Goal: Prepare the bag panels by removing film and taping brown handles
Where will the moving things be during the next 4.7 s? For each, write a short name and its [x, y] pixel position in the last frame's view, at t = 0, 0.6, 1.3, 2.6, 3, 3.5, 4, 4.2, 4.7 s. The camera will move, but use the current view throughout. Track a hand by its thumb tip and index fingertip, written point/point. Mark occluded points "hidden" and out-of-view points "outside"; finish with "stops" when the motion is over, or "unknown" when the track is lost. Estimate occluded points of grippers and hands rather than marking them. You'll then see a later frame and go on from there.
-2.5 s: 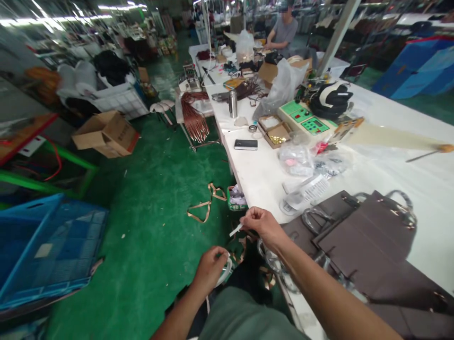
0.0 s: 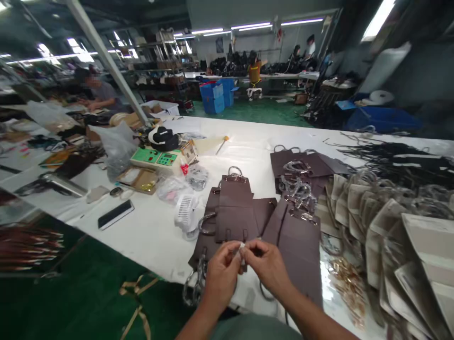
white tape roll: [240, 255] [254, 224] [235, 188] [232, 186] [240, 192] [265, 208] [271, 218] [274, 222] [273, 222]
brown bag panel with handles: [262, 215] [262, 215] [262, 215] [262, 215] [259, 211] [265, 207] stops
left hand: [244, 252]/[240, 243] [261, 220]/[264, 224] [236, 177]/[237, 180] [230, 177]/[230, 181] [245, 188]/[246, 192] [269, 209]/[270, 208] [275, 217]/[282, 219] [276, 222]/[284, 224] [278, 222]/[280, 213]
right hand: [241, 249]/[244, 258] [269, 219]/[265, 219] [240, 174]/[241, 178] [233, 175]/[233, 178] [270, 198]/[271, 199] [274, 203]/[272, 203] [281, 217]/[277, 218] [282, 223]/[280, 226] [284, 224]/[284, 227]

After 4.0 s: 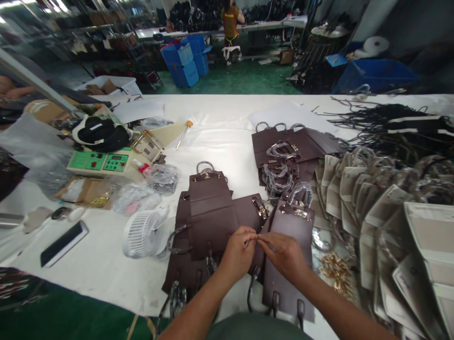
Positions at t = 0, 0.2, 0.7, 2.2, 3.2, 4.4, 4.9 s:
white tape roll: [248, 244] [253, 247] [253, 242] [264, 230] [263, 227] [188, 231] [184, 229]
left hand: [253, 240]/[263, 242] [255, 246]/[266, 247] [258, 242]/[262, 227] [268, 231]/[272, 233] [267, 233]/[271, 235] [194, 217]/[195, 219] [197, 209]/[195, 213]
right hand: [261, 240]/[256, 240] [264, 246]/[261, 248] [267, 243]/[266, 248] [263, 211]/[266, 212] [259, 213]/[263, 217] [219, 201]/[218, 198] [231, 211]/[235, 204]

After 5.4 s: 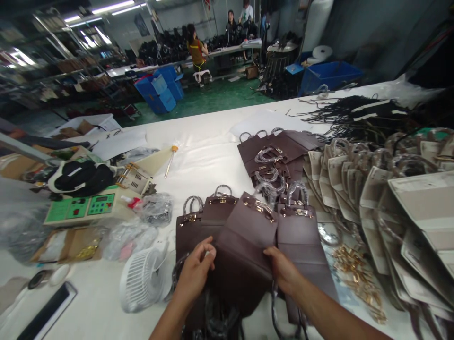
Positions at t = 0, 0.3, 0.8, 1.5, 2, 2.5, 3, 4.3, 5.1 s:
white tape roll: [206, 257] [208, 264] [239, 266] [236, 242] [217, 229] [217, 234] [223, 231] [224, 231] [219, 213]
left hand: [214, 248]/[208, 257] [216, 252]/[215, 259] [246, 256]/[245, 252] [236, 235]/[238, 236] [221, 226]/[224, 229] [219, 216]/[220, 220] [219, 215]/[224, 218] [220, 215]/[226, 217] [212, 201]/[216, 199]
right hand: [262, 249]/[261, 249] [263, 254]/[265, 260] [241, 258]/[242, 253] [238, 232]/[243, 236] [225, 222]/[223, 218] [220, 215]/[223, 219] [220, 200]/[222, 203] [224, 202]/[220, 201] [225, 201]/[226, 203]

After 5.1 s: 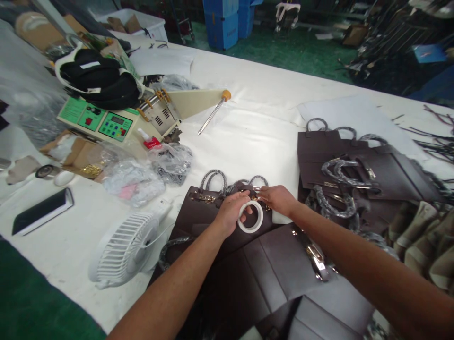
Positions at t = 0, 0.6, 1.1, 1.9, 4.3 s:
white tape roll: [250, 216] [198, 266] [205, 263] [214, 311] hidden
brown bag panel with handles: [264, 279] [252, 279] [258, 275] [275, 264] outside
left hand: [250, 198]/[251, 194] [220, 242]/[211, 253] [231, 238]/[221, 240] [243, 298]/[232, 254] unknown
right hand: [260, 199]/[258, 201] [299, 298]/[295, 289] unknown

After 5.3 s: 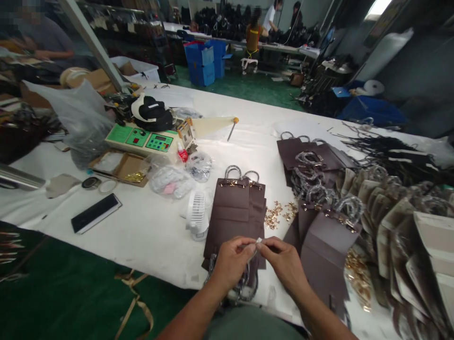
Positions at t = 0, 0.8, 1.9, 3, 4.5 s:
white tape roll: [252, 247] [248, 231] [235, 230] [245, 228] [237, 217]
brown bag panel with handles: [230, 215] [230, 215] [230, 215] hidden [260, 238]
left hand: [254, 244]/[255, 245] [246, 210]/[246, 218] [234, 213]/[238, 218] [248, 225]/[250, 224] [239, 214]/[241, 216]
right hand: [258, 245]/[259, 247] [253, 211]/[256, 214] [229, 183]/[233, 183] unknown

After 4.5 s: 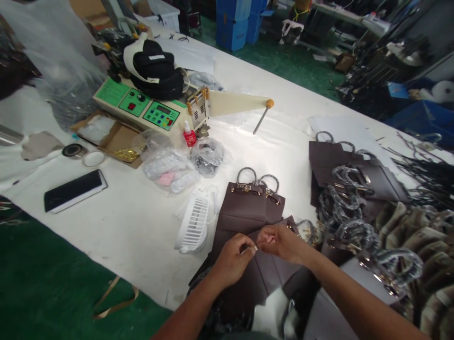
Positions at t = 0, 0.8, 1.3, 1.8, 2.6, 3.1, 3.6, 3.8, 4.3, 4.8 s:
white tape roll: [248, 252] [237, 258] [239, 260] [240, 261] [240, 262] [240, 262] [240, 264] [242, 267] stops
small white desk fan: [195, 223] [195, 223] [195, 223] [195, 223] [195, 223] [195, 223] [192, 226] [188, 230] [185, 236] [175, 235]
left hand: [252, 250]/[255, 252] [240, 234]/[241, 239] [240, 237]/[243, 241] [240, 239]/[243, 241] [241, 240]/[242, 243] [241, 239]/[242, 243] [243, 242]/[242, 245] [242, 245]/[242, 247] stops
right hand: [259, 248]/[262, 250] [244, 214]/[249, 217] [246, 189]/[246, 192] [243, 190]/[245, 192] [244, 185]/[247, 188] [241, 189]/[247, 194] [195, 210]/[214, 192] [176, 220]/[194, 197] [186, 227]/[186, 198] [184, 233]/[181, 208]

